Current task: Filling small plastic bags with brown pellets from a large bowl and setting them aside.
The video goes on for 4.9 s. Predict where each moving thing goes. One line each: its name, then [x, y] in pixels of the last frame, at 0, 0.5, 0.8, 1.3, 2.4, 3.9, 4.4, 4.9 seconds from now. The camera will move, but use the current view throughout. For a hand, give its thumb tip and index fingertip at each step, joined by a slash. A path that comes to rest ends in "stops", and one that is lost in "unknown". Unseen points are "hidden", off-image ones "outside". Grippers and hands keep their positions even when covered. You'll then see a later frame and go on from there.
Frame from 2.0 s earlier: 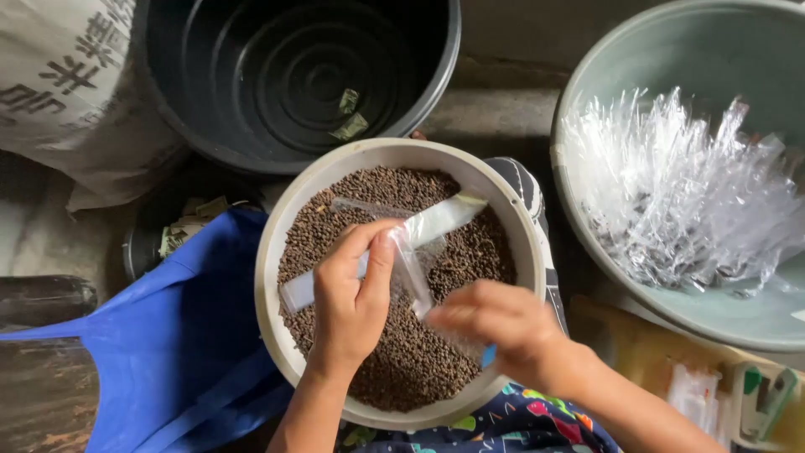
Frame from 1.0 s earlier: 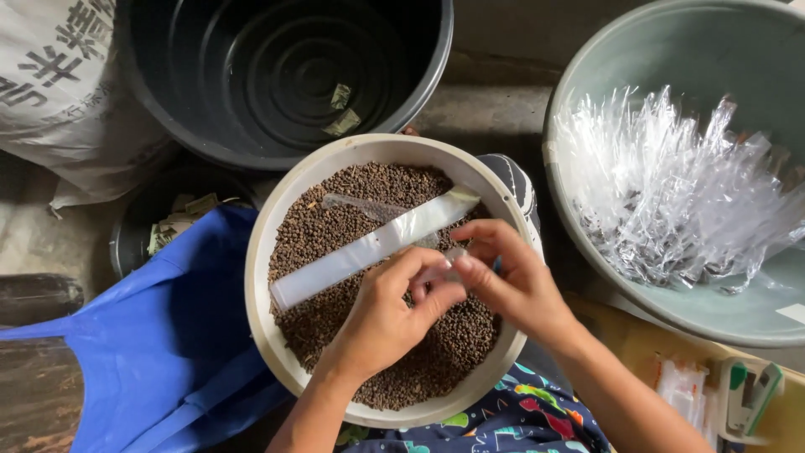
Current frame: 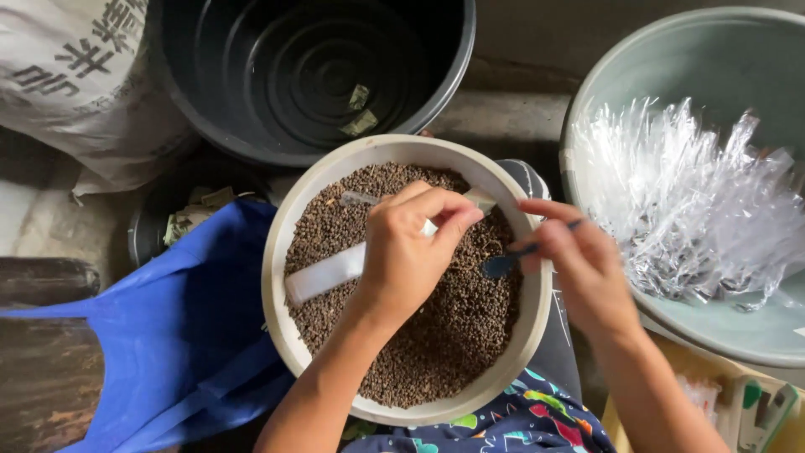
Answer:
small blue spoon: [526, 249] [416, 291] [475, 279] [452, 281] hidden [525, 323] hidden hidden
small clear plastic bag: [434, 226] [355, 381] [423, 351] [414, 317] [491, 266] [415, 246] hidden hidden
left hand: [475, 214]/[470, 215] [406, 405]/[310, 369] [455, 360]/[430, 350] [436, 323]/[399, 321] [453, 311]/[464, 330] [326, 182]/[318, 174] [455, 233]/[453, 188] [456, 235]/[450, 183]
right hand: [545, 229]/[524, 206] [421, 303]/[422, 312] [481, 241]/[470, 270] [451, 296]/[447, 307] [549, 221]/[543, 217] [498, 321]/[496, 315] [580, 211]/[594, 182] [596, 202]/[619, 188]

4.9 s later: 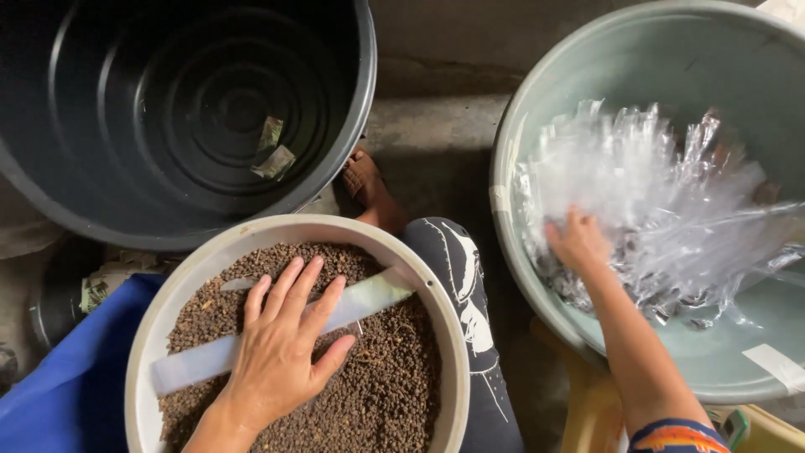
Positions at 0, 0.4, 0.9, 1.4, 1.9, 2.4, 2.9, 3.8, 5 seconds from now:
small blue spoon: hidden hidden [578, 336] [444, 419] outside outside outside outside [339, 417]
small clear plastic bag: hidden hidden [329, 347] hidden outside outside outside outside hidden
left hand: [350, 341]/[339, 278] [352, 299]/[363, 301] [364, 335]/[367, 327] unknown
right hand: [550, 227]/[575, 207] [578, 221]/[605, 197] [589, 319]/[541, 315] [323, 428]/[320, 430] outside outside/[237, 448] outside outside [309, 439]/[306, 359]

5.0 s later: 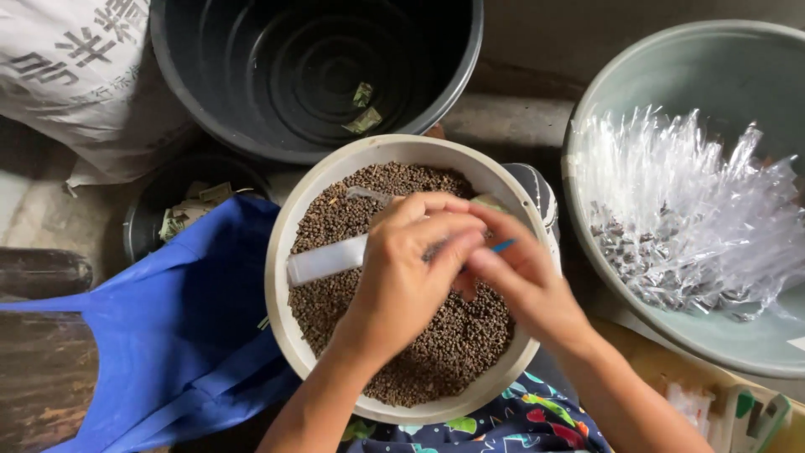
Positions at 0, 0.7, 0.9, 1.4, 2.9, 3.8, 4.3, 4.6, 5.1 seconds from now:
small blue spoon: [496, 248] [478, 270] [538, 233] hidden [507, 330] [399, 306] [476, 271] [534, 257] [489, 284]
small clear plastic bag: [434, 252] [430, 334] [408, 307] [494, 272] [407, 229] hidden hidden hidden hidden
small clear plastic bag: hidden hidden hidden hidden hidden hidden [404, 343] [429, 309] [430, 290]
left hand: [479, 241]/[484, 228] [466, 347]/[440, 323] [469, 306]/[445, 272] [455, 312]/[465, 331] [355, 169]/[362, 166] [496, 312]/[490, 302] [451, 348]/[429, 330] [474, 317]/[460, 285] [483, 288]/[481, 266]
right hand: [475, 257]/[463, 208] [479, 245]/[471, 272] [548, 231]/[519, 231] [553, 227]/[547, 237] [474, 318]/[474, 319] [443, 306]/[429, 291] [481, 242]/[471, 269] [541, 260]/[512, 264] [452, 309]/[448, 282]

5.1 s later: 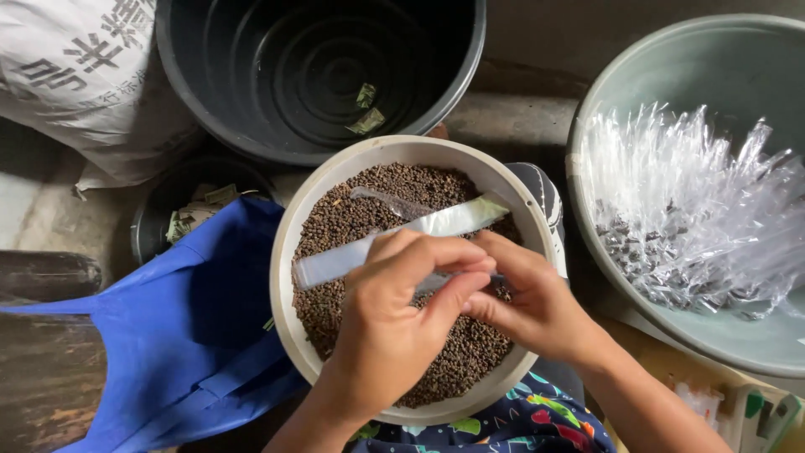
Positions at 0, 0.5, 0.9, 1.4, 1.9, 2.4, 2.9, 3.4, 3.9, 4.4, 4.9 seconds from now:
small blue spoon: [493, 279] [559, 283] [494, 366] [573, 304] [621, 265] [655, 239] [442, 277] [452, 277] [549, 252] [513, 254] [488, 255]
small clear plastic bag: [434, 284] [503, 277] [431, 289] [457, 282] [448, 251] hidden hidden hidden hidden hidden hidden
small clear plastic bag: hidden hidden hidden hidden hidden hidden [459, 270] [383, 343] [423, 298] [505, 261] [471, 262]
left hand: [487, 282]/[484, 260] [512, 311]/[510, 280] [432, 256]/[432, 228] [459, 276]/[464, 267] [426, 202]/[435, 208] [486, 219]/[493, 213] [504, 274]/[506, 264] [440, 362]/[393, 338] [476, 300]/[450, 269] [454, 297]/[457, 314] [458, 284]/[476, 287]
right hand: [456, 305]/[453, 277] [509, 278]/[505, 284] [455, 358]/[442, 353] [446, 297]/[454, 285] [462, 285]/[456, 289] [636, 236]/[660, 222] [471, 285]/[454, 274] [450, 266]/[448, 290] [528, 260]/[503, 251] [582, 224]/[577, 226] [471, 261]/[478, 267]

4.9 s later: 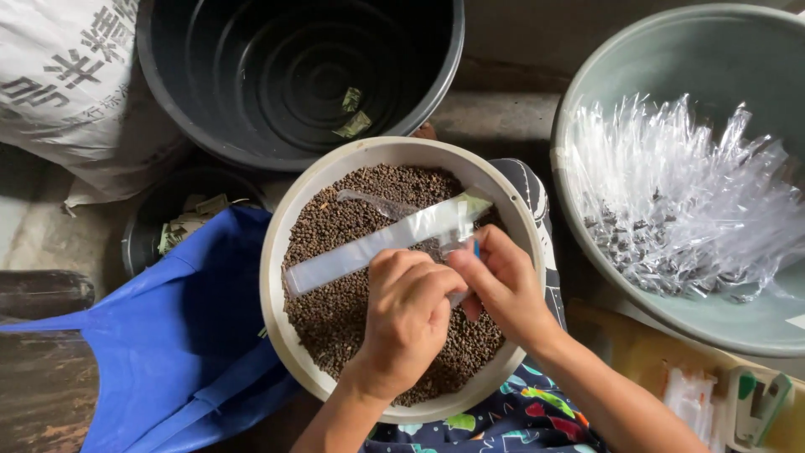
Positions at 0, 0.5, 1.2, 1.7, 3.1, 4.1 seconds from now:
small blue spoon: [474, 250] [492, 287] [646, 222] hidden hidden [507, 278]
small clear plastic bag: [457, 258] [447, 315] [659, 203] hidden hidden hidden
small clear plastic bag: hidden hidden hidden [433, 268] [482, 252] [448, 306]
left hand: [444, 280]/[461, 283] [439, 286]/[441, 275] [490, 211]/[479, 198] [478, 261]/[492, 246] [435, 305]/[446, 326] [436, 288]/[440, 277]
right hand: [458, 258]/[465, 263] [468, 294]/[464, 324] [632, 224]/[638, 216] [458, 276]/[444, 260] [534, 206]/[529, 209] [482, 293]/[473, 316]

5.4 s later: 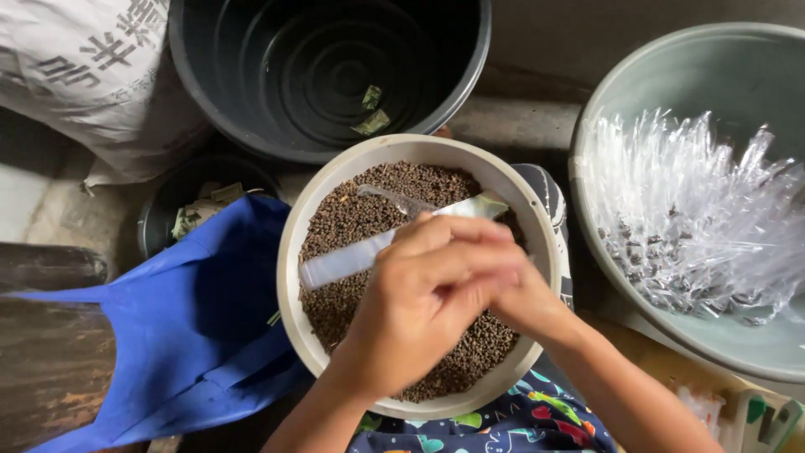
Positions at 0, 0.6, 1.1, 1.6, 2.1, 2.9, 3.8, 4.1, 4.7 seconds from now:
small blue spoon: hidden [497, 268] [499, 265] [502, 262] [504, 259] [500, 289] [680, 240] [610, 254] [459, 284]
small clear plastic bag: hidden [428, 344] [429, 298] [461, 262] [466, 261] [470, 280] [719, 248] hidden hidden
small clear plastic bag: hidden hidden hidden hidden hidden hidden [486, 226] [461, 257] [390, 345]
left hand: [508, 283]/[518, 268] [466, 353]/[450, 334] [490, 298]/[463, 277] [408, 240]/[419, 238] [451, 283]/[468, 277] [458, 306]/[462, 287] [485, 232]/[494, 211] [496, 285]/[500, 275] [443, 361]/[414, 341]
right hand: [455, 285]/[436, 252] [502, 236]/[488, 267] [457, 311]/[447, 287] [511, 286]/[506, 286] [478, 265]/[485, 266] [473, 295]/[462, 301] [668, 236]/[654, 233] [458, 289]/[449, 244] [464, 259]/[456, 287]

